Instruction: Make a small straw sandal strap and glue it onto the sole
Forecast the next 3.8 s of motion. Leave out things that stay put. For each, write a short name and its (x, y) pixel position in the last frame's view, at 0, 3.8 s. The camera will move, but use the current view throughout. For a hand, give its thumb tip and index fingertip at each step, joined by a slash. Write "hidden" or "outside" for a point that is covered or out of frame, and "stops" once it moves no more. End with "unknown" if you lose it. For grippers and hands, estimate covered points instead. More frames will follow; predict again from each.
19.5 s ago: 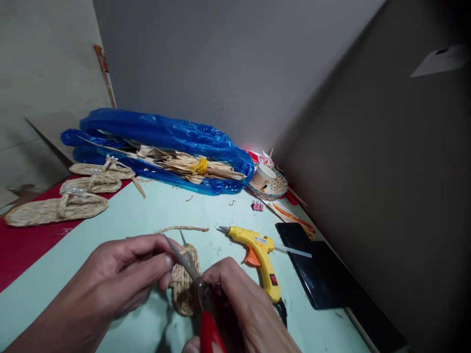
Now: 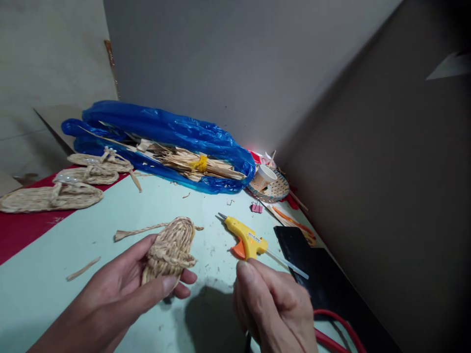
short braided straw strap: (169, 260) (173, 281)
right hand: (234, 259)/(257, 322) (198, 293)/(181, 288)

